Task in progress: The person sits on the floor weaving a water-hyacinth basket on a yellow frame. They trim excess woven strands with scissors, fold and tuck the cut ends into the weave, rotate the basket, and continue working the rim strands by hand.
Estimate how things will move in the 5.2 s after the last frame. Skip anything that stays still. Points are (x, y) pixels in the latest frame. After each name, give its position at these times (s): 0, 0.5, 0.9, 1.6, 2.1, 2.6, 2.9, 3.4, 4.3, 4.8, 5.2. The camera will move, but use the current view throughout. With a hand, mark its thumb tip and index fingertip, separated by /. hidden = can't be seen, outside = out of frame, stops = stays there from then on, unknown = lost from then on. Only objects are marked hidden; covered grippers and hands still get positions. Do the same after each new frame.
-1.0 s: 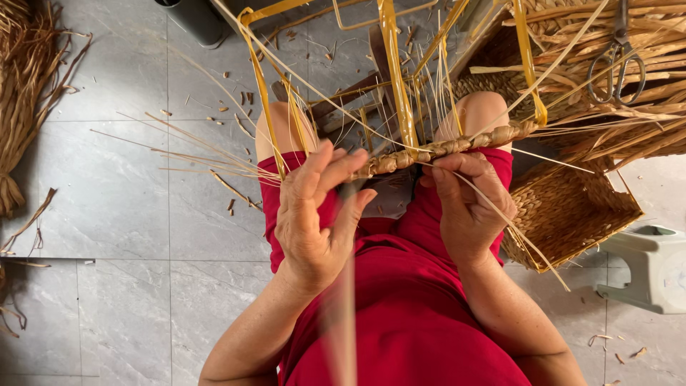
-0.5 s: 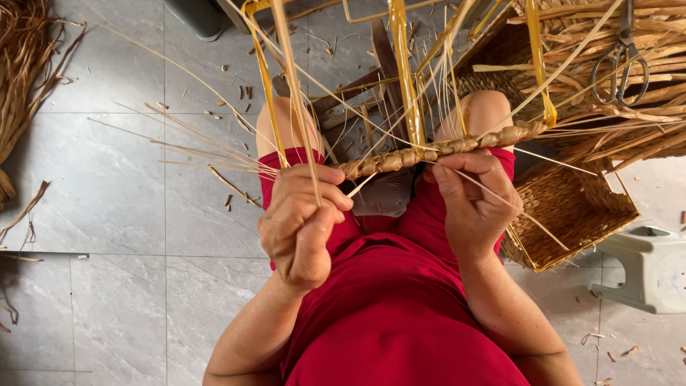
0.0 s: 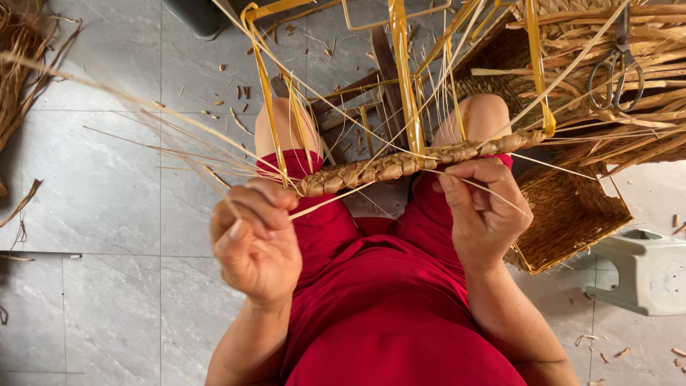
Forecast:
long thin pale reed strand: (234, 209) (166, 222) (195, 285) (181, 236) (175, 233) (175, 248) (179, 249) (176, 257) (183, 256) (177, 252) (184, 259)
left hand: (238, 221)/(262, 239) (185, 227)/(215, 234) (373, 325)/(383, 302) (398, 183)/(403, 163) (390, 182)/(391, 174) (398, 176)/(403, 167) (395, 176)/(401, 171) (396, 175)/(398, 168) (395, 171)/(403, 168) (399, 181)/(395, 165) (405, 175)/(397, 162)
right hand: (445, 169)/(455, 168) (437, 173)/(447, 170) (439, 166)/(448, 165) (411, 176)/(426, 162) (411, 167)/(424, 159) (433, 173)/(450, 165) (432, 168)/(441, 165) (432, 172)/(443, 169) (432, 174)/(438, 165) (436, 177)/(444, 173) (428, 167)/(440, 166)

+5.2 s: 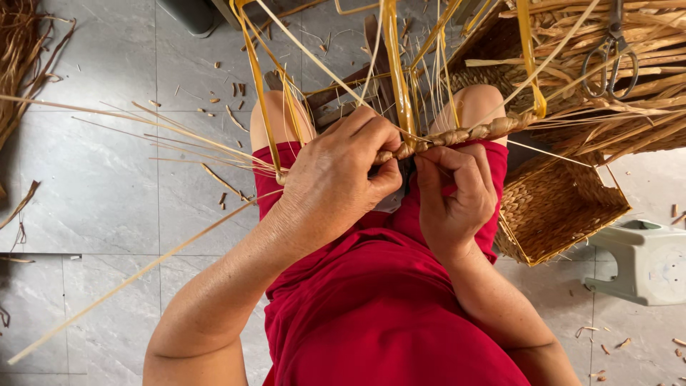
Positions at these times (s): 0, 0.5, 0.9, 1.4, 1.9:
long thin pale reed strand: (180, 248) (171, 244) (176, 216) (167, 227) (171, 229)
left hand: (397, 162)/(388, 149) (396, 160)/(389, 149) (387, 150)/(388, 147) (391, 158)/(396, 150) (388, 166)/(389, 152)
right hand: (420, 155)/(431, 154) (432, 158)/(433, 152) (424, 156)/(430, 153) (417, 167)/(431, 149) (411, 158)/(418, 142)

